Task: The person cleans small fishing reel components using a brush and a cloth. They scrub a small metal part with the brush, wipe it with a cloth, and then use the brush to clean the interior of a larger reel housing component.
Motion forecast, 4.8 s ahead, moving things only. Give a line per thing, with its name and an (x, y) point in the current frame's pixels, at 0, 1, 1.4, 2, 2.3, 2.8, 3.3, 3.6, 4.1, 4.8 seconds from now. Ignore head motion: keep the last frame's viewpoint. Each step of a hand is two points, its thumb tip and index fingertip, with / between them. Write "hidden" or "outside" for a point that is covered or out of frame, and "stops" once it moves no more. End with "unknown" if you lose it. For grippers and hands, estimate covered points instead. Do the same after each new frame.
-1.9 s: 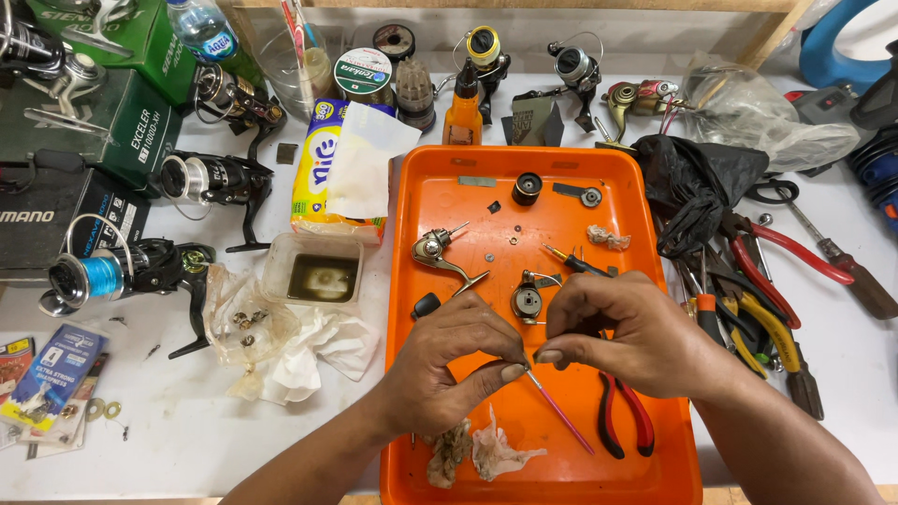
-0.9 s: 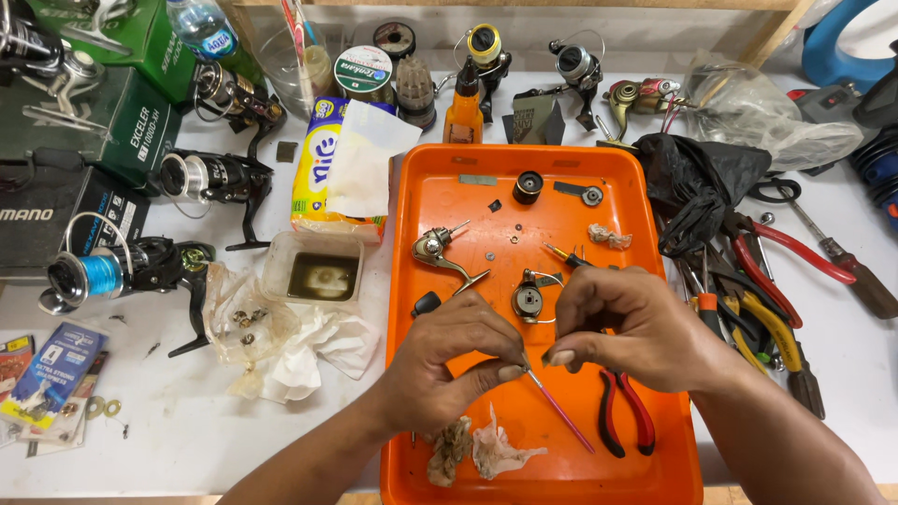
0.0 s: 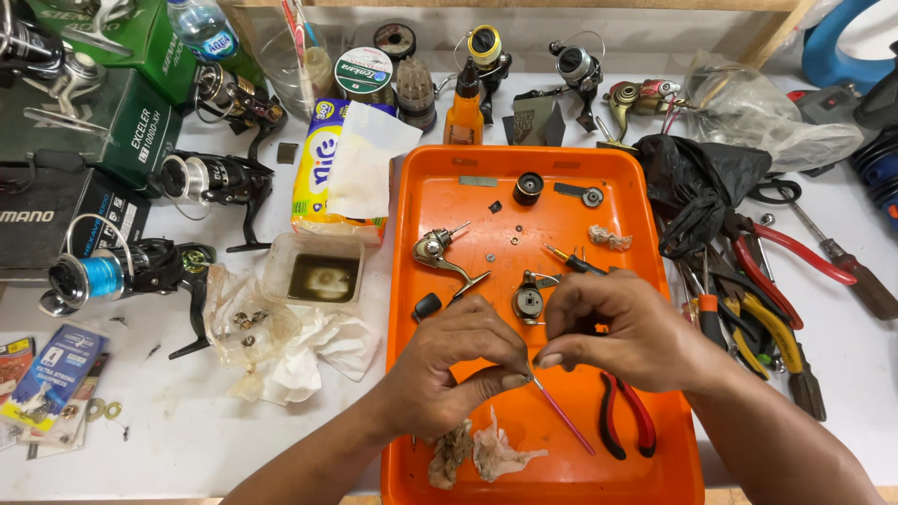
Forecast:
right hand: (540, 360)/(556, 342) (527, 382)/(548, 364) (544, 347)/(561, 338) (527, 374)/(549, 359) (533, 366)/(551, 359) (530, 375)/(552, 363) (525, 381)/(547, 368) (529, 382)/(548, 367) stops

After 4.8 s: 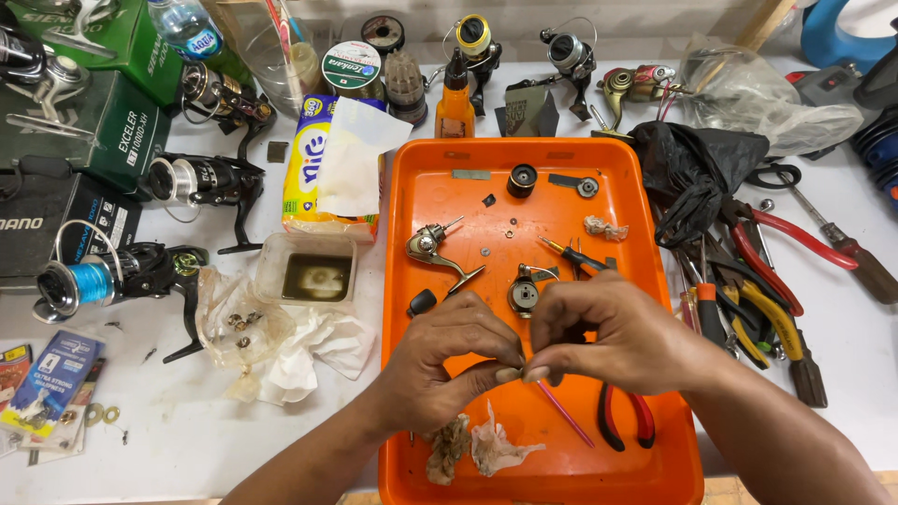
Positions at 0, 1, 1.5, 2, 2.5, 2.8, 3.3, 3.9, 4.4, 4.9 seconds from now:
right hand: (526, 375)/(544, 360) (521, 375)/(540, 360) (515, 379)/(534, 364) (539, 356)/(557, 336) (509, 380)/(528, 364) (533, 365)/(548, 346) (521, 362)/(541, 350) (521, 369)/(540, 357) (530, 353)/(544, 338) (515, 381)/(534, 366)

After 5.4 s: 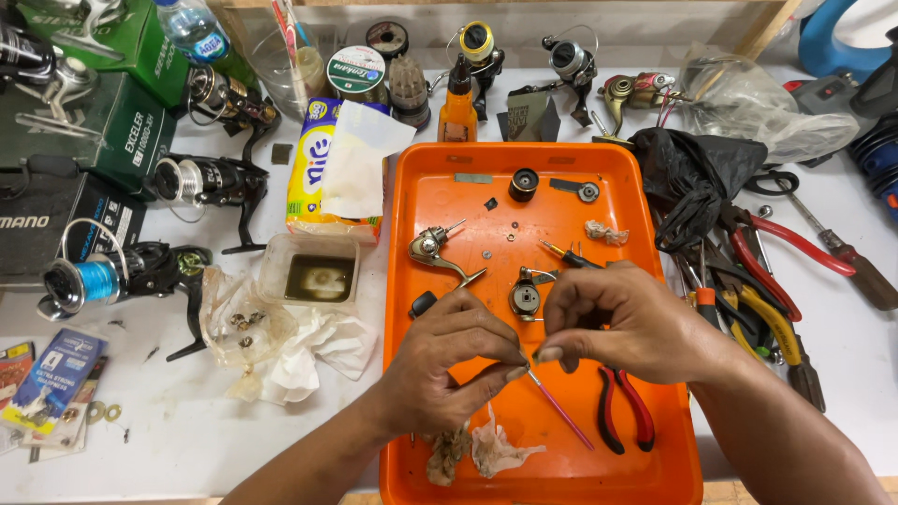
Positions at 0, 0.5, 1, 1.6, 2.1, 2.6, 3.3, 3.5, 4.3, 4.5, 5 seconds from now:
right hand: (536, 355)/(555, 341) (525, 359)/(544, 351) (519, 379)/(539, 364) (520, 383)/(540, 365) (521, 381)/(538, 367) (520, 373)/(536, 360) (520, 377)/(536, 361) (536, 349)/(552, 334) (526, 366)/(543, 349) (537, 358)/(555, 342) (525, 361)/(541, 346)

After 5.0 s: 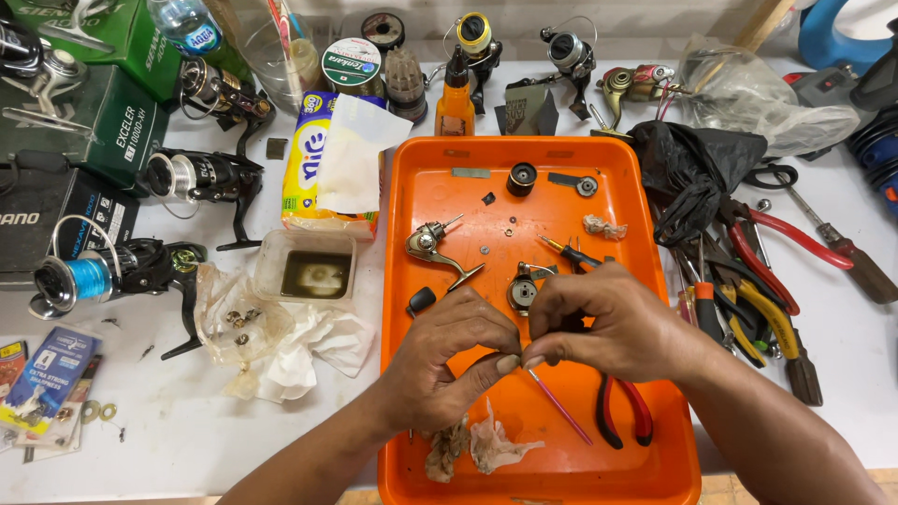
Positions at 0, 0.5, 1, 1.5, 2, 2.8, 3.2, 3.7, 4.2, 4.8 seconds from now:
small dark sandpaper piece: hidden hidden hidden (524, 344) hidden hidden (526, 336) hidden hidden (546, 309)
right hand: (524, 358)/(540, 342) (523, 357)/(540, 344) (520, 359)/(537, 346) (528, 344)/(545, 328) (520, 354)/(541, 342) (515, 360)/(536, 348) (528, 345)/(547, 332) (513, 363)/(532, 351) (516, 363)/(534, 345) (548, 310)/(561, 300)

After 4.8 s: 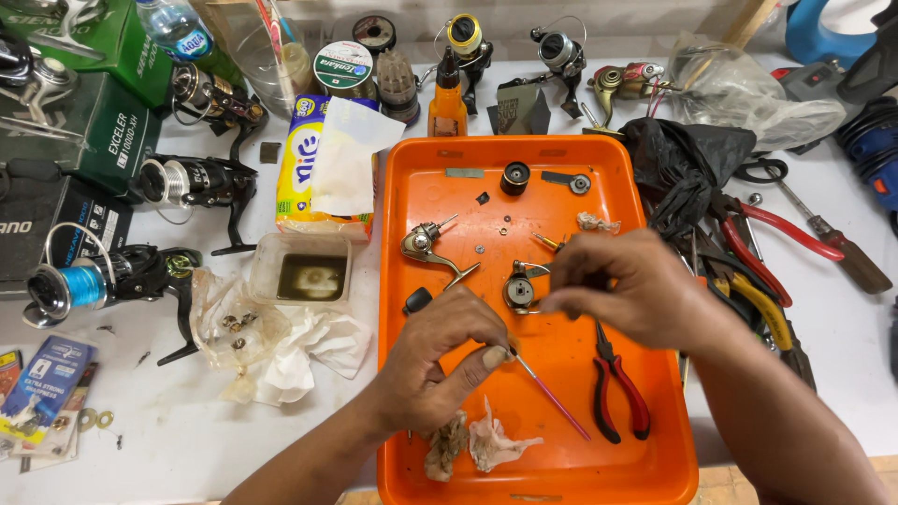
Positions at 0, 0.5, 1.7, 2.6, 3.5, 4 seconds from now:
small dark sandpaper piece: (540, 306) (571, 301) hidden hidden hidden hidden
gray-green sandpaper strip: (537, 271) (537, 271) (525, 313) (531, 330) (483, 363) (490, 355)
right hand: (542, 307)/(555, 297) (593, 301)/(591, 283) (539, 319)/(553, 321) (543, 329)/(542, 317) (494, 363)/(522, 347) (509, 342)/(517, 328)

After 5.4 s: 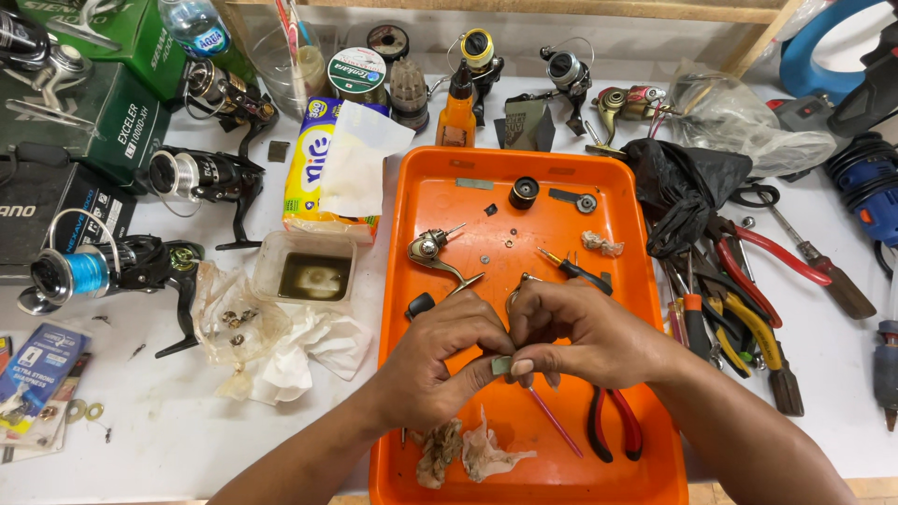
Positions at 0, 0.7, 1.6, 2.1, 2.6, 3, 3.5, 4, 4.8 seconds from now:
gray-green sandpaper strip: (501, 365) (499, 363) (502, 361) (510, 368) hidden hidden hidden hidden (521, 345)
right hand: (510, 363)/(526, 345) (513, 367)/(519, 351) (508, 380)/(524, 355) (513, 380)/(529, 355) (511, 378)/(531, 351) (515, 377)/(529, 349) (513, 366)/(528, 348) (512, 370)/(530, 348) (526, 343)/(540, 327)

